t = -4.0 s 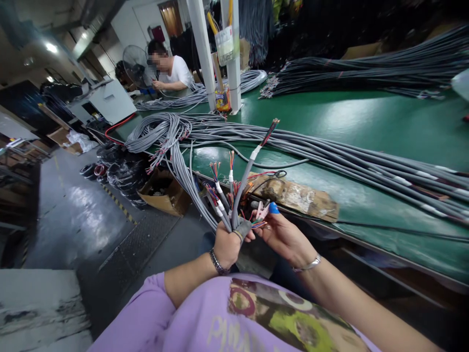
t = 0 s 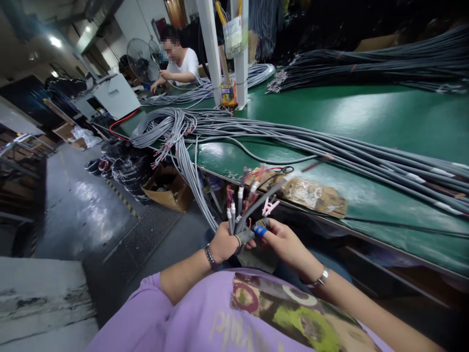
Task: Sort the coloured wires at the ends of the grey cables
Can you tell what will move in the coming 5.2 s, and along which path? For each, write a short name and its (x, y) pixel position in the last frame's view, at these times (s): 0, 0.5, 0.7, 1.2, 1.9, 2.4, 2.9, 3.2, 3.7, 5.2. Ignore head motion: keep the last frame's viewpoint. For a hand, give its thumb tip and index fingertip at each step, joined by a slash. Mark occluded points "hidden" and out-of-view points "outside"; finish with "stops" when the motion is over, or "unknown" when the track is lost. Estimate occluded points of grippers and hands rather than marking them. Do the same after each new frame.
bundle of grey cables with coloured wire ends: (237, 219) (235, 217) (237, 219) (233, 217) (233, 217) (236, 215) (234, 216) (233, 213) (246, 210) (244, 214)
left hand: (257, 233)/(253, 240) (256, 228)/(252, 237) (260, 232)/(255, 241) (253, 225)/(251, 235) (254, 226)/(251, 237) (258, 224)/(252, 234) (254, 222)/(252, 234) (257, 221)/(254, 231) (270, 218)/(266, 230) (267, 219)/(265, 232)
right hand: (252, 229)/(258, 235) (255, 225)/(252, 228) (251, 226)/(252, 231) (261, 223)/(264, 229) (256, 225)/(259, 229) (259, 221)/(260, 228) (256, 224)/(261, 231) (277, 206)/(268, 215) (277, 199)/(263, 214) (277, 197)/(261, 205)

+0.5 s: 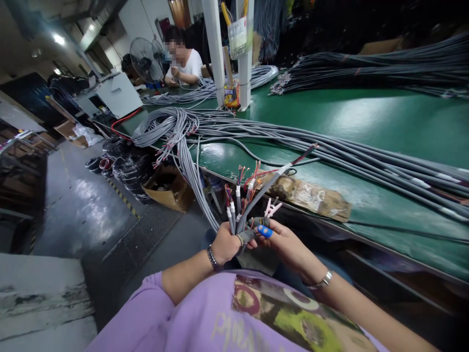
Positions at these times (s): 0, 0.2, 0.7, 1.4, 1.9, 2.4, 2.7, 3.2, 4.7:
bundle of grey cables with coloured wire ends: (237, 218) (239, 220) (235, 218) (235, 219) (238, 217) (236, 217) (236, 214) (248, 211) (247, 215)
left hand: (259, 230)/(254, 239) (263, 234)/(257, 243) (255, 227)/(253, 237) (257, 227)/(253, 239) (260, 226)/(254, 236) (257, 224)/(254, 235) (260, 223)/(256, 233) (273, 220)/(268, 232) (270, 221)/(267, 234)
right hand: (258, 227)/(255, 230) (253, 227)/(254, 233) (264, 225)/(266, 231) (258, 226)/(261, 231) (262, 222)/(262, 230) (258, 225)/(263, 232) (280, 208)/(270, 217) (280, 201)/(265, 216) (280, 199)/(263, 206)

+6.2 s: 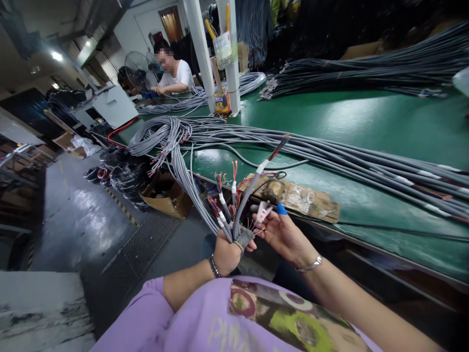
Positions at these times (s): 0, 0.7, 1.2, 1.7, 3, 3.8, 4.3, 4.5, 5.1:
bundle of grey cables with coloured wire ends: (232, 224) (235, 224) (241, 219) (240, 221) (239, 220) (236, 217) (236, 219) (231, 223) (234, 218)
left hand: (252, 229)/(253, 241) (258, 236)/(255, 247) (264, 226)/(260, 237) (262, 229)/(258, 243) (260, 226)/(259, 238) (256, 220)/(256, 233) (257, 224)/(255, 237) (250, 229)/(251, 240) (254, 221)/(251, 231)
right hand: (278, 203)/(261, 211) (269, 222)/(264, 226) (270, 205)/(254, 216) (278, 204)/(259, 213) (274, 203)/(255, 210) unknown

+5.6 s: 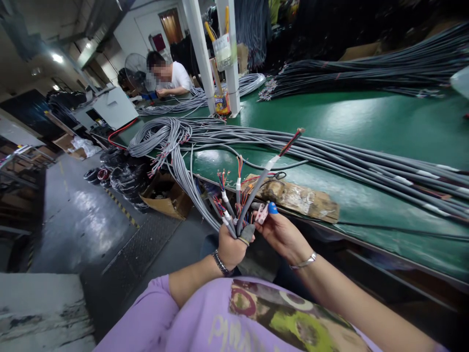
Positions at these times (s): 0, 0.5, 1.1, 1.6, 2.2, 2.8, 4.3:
bundle of grey cables with coloured wire ends: (237, 222) (235, 223) (224, 221) (230, 252) (217, 227) (230, 234) (231, 228)
left hand: (255, 225)/(249, 233) (254, 226)/(247, 236) (242, 230)/(243, 239) (247, 277)/(250, 270) (235, 239)/(241, 239) (254, 251)/(248, 254) (253, 237)/(246, 247)
right hand: (268, 202)/(260, 209) (275, 207)/(264, 216) (278, 223)/(271, 228) (248, 253)/(249, 254) (236, 284)/(237, 284) (252, 243)/(253, 246) (250, 237)/(253, 243)

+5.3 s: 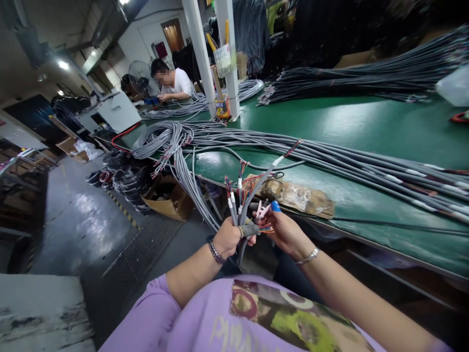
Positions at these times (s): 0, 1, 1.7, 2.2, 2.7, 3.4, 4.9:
right hand: (270, 201)/(257, 212) (267, 204)/(260, 211) (271, 203)/(255, 214) (276, 200)/(260, 208) (270, 202)/(255, 208) (271, 198)/(258, 207) (258, 226)/(261, 230)

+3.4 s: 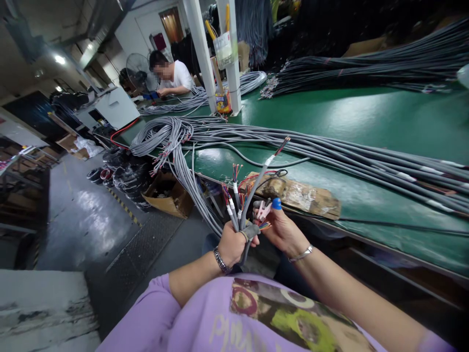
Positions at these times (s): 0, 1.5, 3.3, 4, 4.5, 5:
left hand: (260, 223)/(257, 235) (260, 230)/(256, 244) (266, 225)/(261, 237) (264, 234)/(260, 246) stops
right hand: (273, 197)/(259, 206) (260, 226)/(262, 230) unknown

